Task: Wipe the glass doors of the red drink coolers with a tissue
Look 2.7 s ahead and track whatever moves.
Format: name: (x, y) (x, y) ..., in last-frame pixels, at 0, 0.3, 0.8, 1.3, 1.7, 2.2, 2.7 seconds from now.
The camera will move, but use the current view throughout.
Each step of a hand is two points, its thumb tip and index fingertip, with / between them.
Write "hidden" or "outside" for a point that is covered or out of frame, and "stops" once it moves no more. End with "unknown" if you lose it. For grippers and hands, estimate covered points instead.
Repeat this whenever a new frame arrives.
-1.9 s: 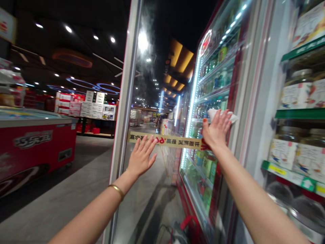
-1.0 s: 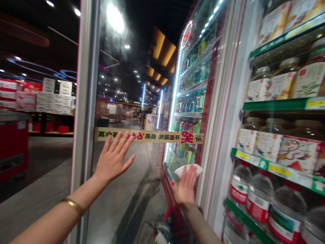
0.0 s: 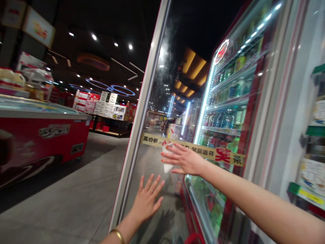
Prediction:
white tissue: (168, 157) (158, 144) (189, 132) (163, 112) (152, 98) (168, 107) (236, 119)
left hand: (163, 197)/(165, 182) (160, 205)/(165, 189) (161, 148)/(166, 135) (170, 144)/(171, 127) (170, 145)/(170, 129) (167, 143)/(170, 130) (168, 139)/(168, 121)
right hand: (170, 165)/(162, 153) (156, 159)/(151, 145) (189, 141)/(187, 126) (165, 116)/(167, 101) (149, 107)/(151, 92) (163, 119)/(164, 105) (215, 126)/(220, 113)

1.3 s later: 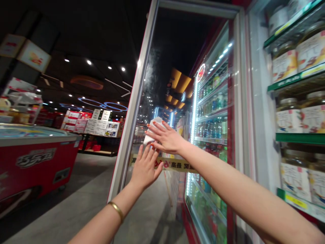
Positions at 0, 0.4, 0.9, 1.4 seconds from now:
white tissue: (153, 131) (142, 119) (158, 126) (218, 133)
left hand: (162, 163)/(161, 146) (162, 164)/(161, 148) (158, 162)/(160, 148) (160, 157)/(158, 140)
right hand: (155, 135)/(156, 120) (140, 128)/(141, 113) (153, 138)/(154, 125) (202, 141)/(205, 128)

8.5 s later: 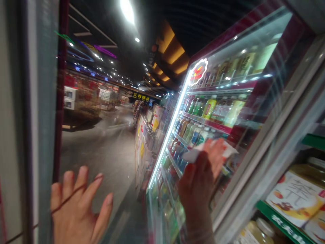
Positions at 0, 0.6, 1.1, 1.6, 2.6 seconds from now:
white tissue: (145, 186) (131, 162) (137, 136) (170, 77) (216, 188)
red-framed glass cooler door: (145, 142) (144, 140) (146, 138) (150, 137) (138, 155)
left hand: (103, 194)/(98, 175) (107, 177)/(92, 157) (96, 179)/(86, 156) (100, 178)/(93, 150) (108, 183)/(103, 163)

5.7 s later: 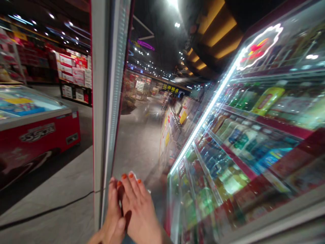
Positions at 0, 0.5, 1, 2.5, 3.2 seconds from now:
white tissue: (132, 184) (112, 176) (111, 177) (148, 148) (118, 191)
red-framed glass cooler door: (188, 146) (188, 150) (191, 145) (180, 146) (177, 144)
left hand: (125, 210)/(114, 188) (127, 180)/(126, 174) (145, 182)/(132, 167) (179, 169)/(180, 148) (141, 198)/(142, 188)
right hand: (122, 200)/(116, 186) (190, 206)/(189, 206) (211, 202)/(236, 203) (214, 202)/(240, 201) (209, 201)/(232, 198)

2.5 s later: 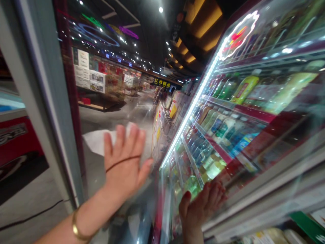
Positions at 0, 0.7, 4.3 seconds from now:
white tissue: (107, 142) (87, 191) (156, 173)
red-framed glass cooler door: (157, 139) (155, 137) (150, 124)
left hand: (148, 161)/(144, 138) (119, 195)/(116, 186) (126, 177)/(123, 168)
right hand: (188, 190)/(209, 186) (183, 190)/(202, 185) (138, 187)/(153, 168)

